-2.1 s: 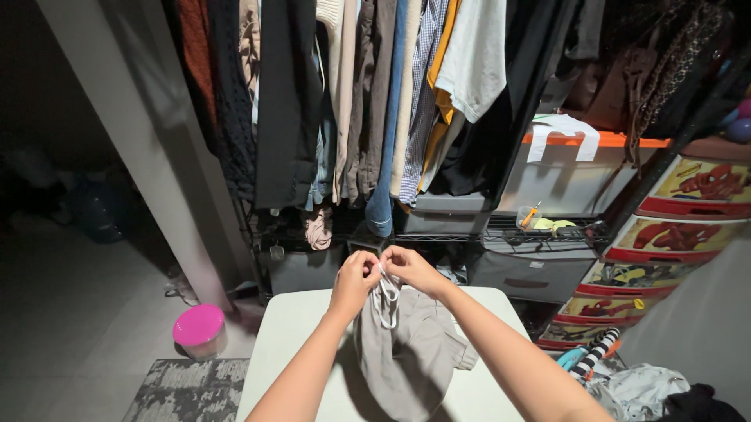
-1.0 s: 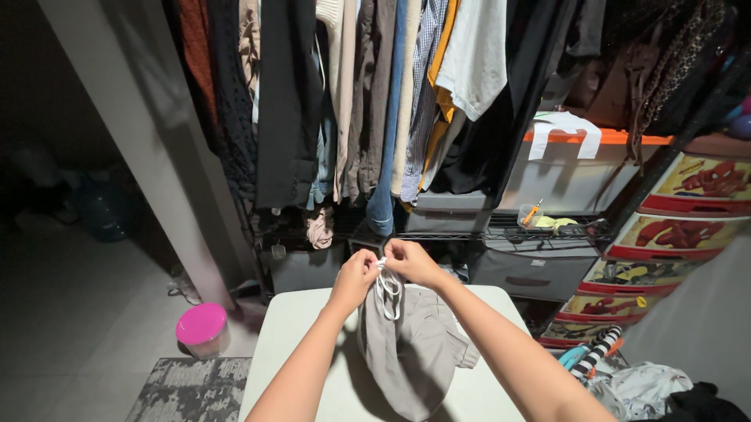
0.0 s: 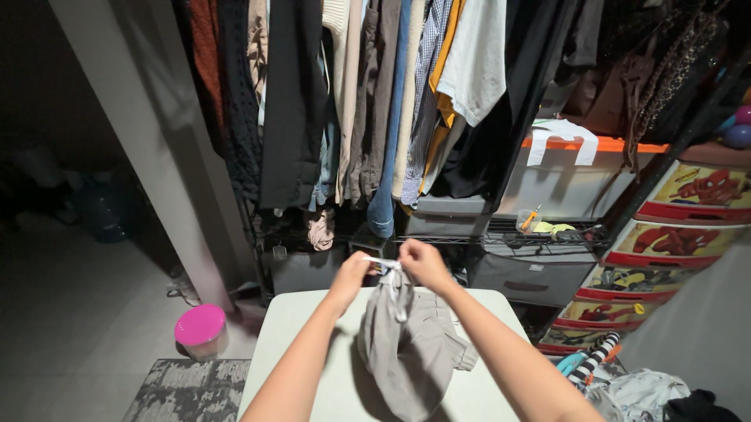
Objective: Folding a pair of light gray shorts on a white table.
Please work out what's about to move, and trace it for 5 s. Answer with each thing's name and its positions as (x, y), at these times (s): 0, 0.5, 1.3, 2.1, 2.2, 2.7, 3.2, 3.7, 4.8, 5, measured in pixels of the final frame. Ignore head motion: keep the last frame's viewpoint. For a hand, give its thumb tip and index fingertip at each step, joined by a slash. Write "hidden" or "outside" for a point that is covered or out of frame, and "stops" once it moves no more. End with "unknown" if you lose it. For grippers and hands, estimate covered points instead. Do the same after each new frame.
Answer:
light gray drawstring shorts: (408, 345) (407, 353) (406, 348) (409, 346) (407, 348) (407, 348) (408, 347) (411, 348) (370, 268) (366, 263)
left hand: (367, 260)/(374, 266) (360, 258)/(367, 262) (374, 276)/(375, 274) (359, 261)/(368, 273) (375, 269)/(375, 267) (383, 274)/(377, 270) (379, 273)/(374, 271) (368, 267)/(372, 270) (304, 199)/(291, 204) (268, 208)/(261, 216)
right hand: (398, 263)/(403, 263) (386, 289)/(379, 281) (387, 280)/(389, 277) (391, 270)/(395, 263) (387, 271)/(392, 265) (384, 272)/(392, 266) (385, 276)/(385, 274) (388, 293)/(390, 260) (409, 273)/(402, 263) (415, 260)/(407, 253)

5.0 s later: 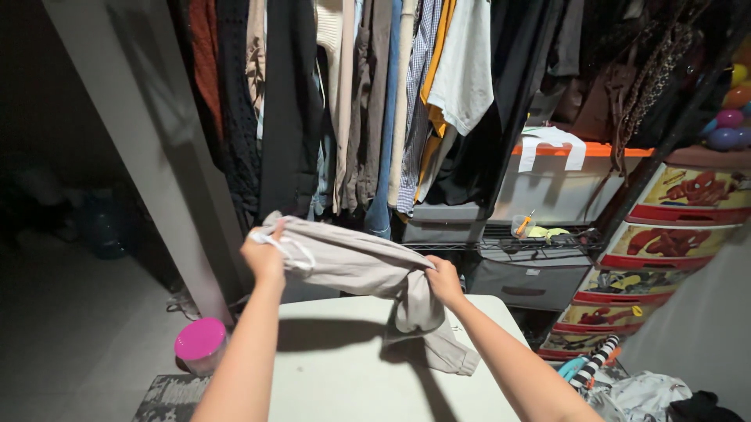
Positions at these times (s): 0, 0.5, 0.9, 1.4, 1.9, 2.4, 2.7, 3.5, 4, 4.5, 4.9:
light gray drawstring shorts: (378, 274) (371, 275) (362, 283) (375, 317) (359, 293) (373, 312) (366, 306) (373, 314) (358, 305) (341, 286) (334, 251)
left hand: (282, 221)/(275, 229) (232, 226)/(230, 230) (230, 231)/(209, 239) (362, 245)/(372, 237) (312, 213)/(311, 193) (391, 279)/(382, 247) (397, 282)/(394, 247) (382, 257)/(389, 263) (358, 248)/(364, 255) (281, 216)/(290, 210) (246, 156)/(249, 154)
right hand: (427, 272)/(418, 265) (447, 274)/(438, 266) (430, 260)/(432, 258) (379, 262)/(380, 254) (401, 313)/(395, 304) (403, 251)/(403, 247) (407, 243)/(415, 225) (403, 254)/(399, 243) (399, 258)/(395, 249) (434, 216)/(409, 211) (421, 170)/(417, 168)

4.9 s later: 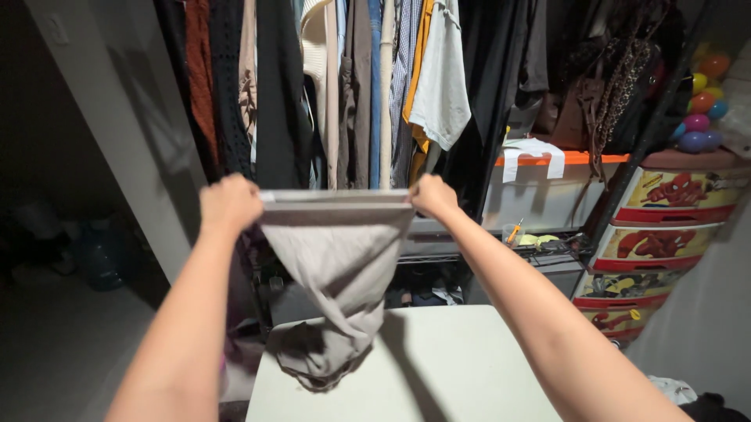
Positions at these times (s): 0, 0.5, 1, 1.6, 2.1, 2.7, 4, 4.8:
light gray drawstring shorts: (337, 279) (333, 277) (345, 283) (373, 306) (388, 303) (414, 297) (401, 306) (488, 314)
left hand: (255, 196)/(257, 194) (261, 195)/(267, 191) (276, 213)/(276, 211) (381, 231)/(378, 210) (382, 271)/(375, 256) (313, 271)/(322, 258) (391, 235)/(375, 232) (376, 263)/(378, 257)
right hand: (411, 200)/(408, 199) (424, 197)/(420, 197) (440, 204)/(424, 200) (377, 223)/(377, 219) (436, 210)/(436, 208) (543, 206)/(545, 206) (399, 233)/(399, 234) (449, 251)/(452, 254)

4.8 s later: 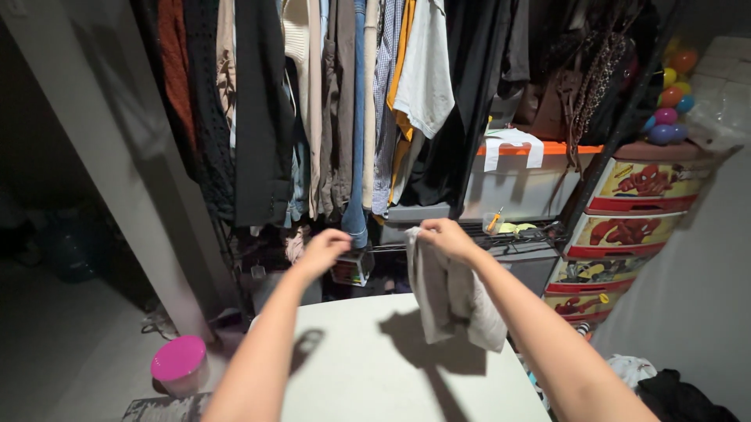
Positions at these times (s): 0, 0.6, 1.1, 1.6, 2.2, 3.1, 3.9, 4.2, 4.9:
light gray drawstring shorts: (455, 293) (398, 300) (402, 274) (436, 301) (395, 301) (401, 322) (406, 333) (404, 334) (399, 338)
left hand: (347, 246)/(348, 240) (399, 240)/(399, 227) (315, 252)/(318, 243) (308, 245)/(306, 237) (381, 276)/(378, 260) (385, 238)/(378, 225) (377, 272)/(376, 242) (384, 270)/(382, 245) (376, 271)/(378, 262)
right hand: (419, 233)/(422, 236) (409, 227)/(411, 234) (432, 215)/(434, 221) (431, 223)/(431, 228) (417, 214)/(417, 223) (379, 260)/(379, 240) (386, 261)/(388, 253) (384, 266)/(387, 244) (394, 243)/(387, 249)

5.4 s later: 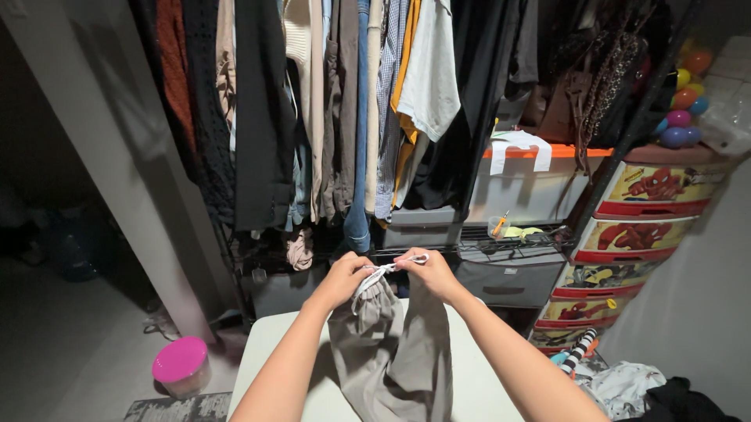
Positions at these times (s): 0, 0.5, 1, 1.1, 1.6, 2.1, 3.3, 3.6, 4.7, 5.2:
light gray drawstring shorts: (393, 355) (401, 358) (405, 358) (405, 357) (399, 358) (401, 357) (395, 364) (390, 363) (384, 355) (386, 336)
left hand: (372, 271)/(372, 270) (376, 278)/(389, 270) (385, 274)/(383, 268) (385, 274)/(383, 267) (382, 277)/(381, 273) (382, 277)/(384, 274) (351, 279)/(350, 275) (325, 282)/(323, 277) (294, 262)/(299, 260) (357, 249)/(371, 233)
right hand: (402, 261)/(399, 263) (400, 262)/(397, 263) (406, 269)/(410, 261) (399, 277)/(403, 269) (394, 280)/(395, 272) (395, 283)/(397, 273) (418, 264)/(417, 269) (436, 251)/(447, 262) (428, 237)/(432, 238) (365, 245)/(378, 230)

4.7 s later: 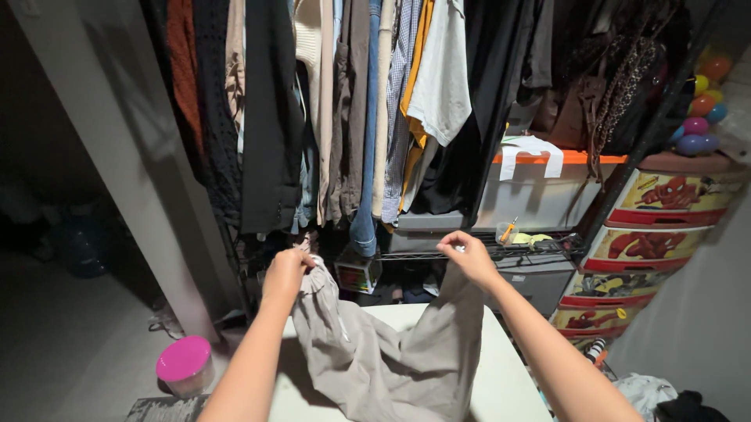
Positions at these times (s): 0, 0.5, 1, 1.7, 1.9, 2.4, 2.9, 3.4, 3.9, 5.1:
light gray drawstring shorts: (393, 361) (396, 342) (385, 338) (376, 333) (378, 326) (380, 322) (386, 323) (390, 331) (392, 336) (371, 343)
left hand: (307, 265)/(311, 264) (369, 254)/(383, 239) (343, 245)/(346, 229) (347, 261)/(356, 225) (335, 256)/(351, 247) (318, 254)/(322, 250) (310, 268)/(320, 265) (390, 254)/(394, 251) (382, 229)/(387, 240) (295, 229)/(296, 231)
right hand: (440, 245)/(444, 246) (377, 251)/(390, 236) (396, 245)/(402, 241) (388, 253)/(377, 233) (411, 246)/(406, 236) (425, 235)/(417, 228) (418, 248)/(407, 227) (378, 256)/(373, 244) (373, 255)/(366, 235) (449, 252)/(440, 236)

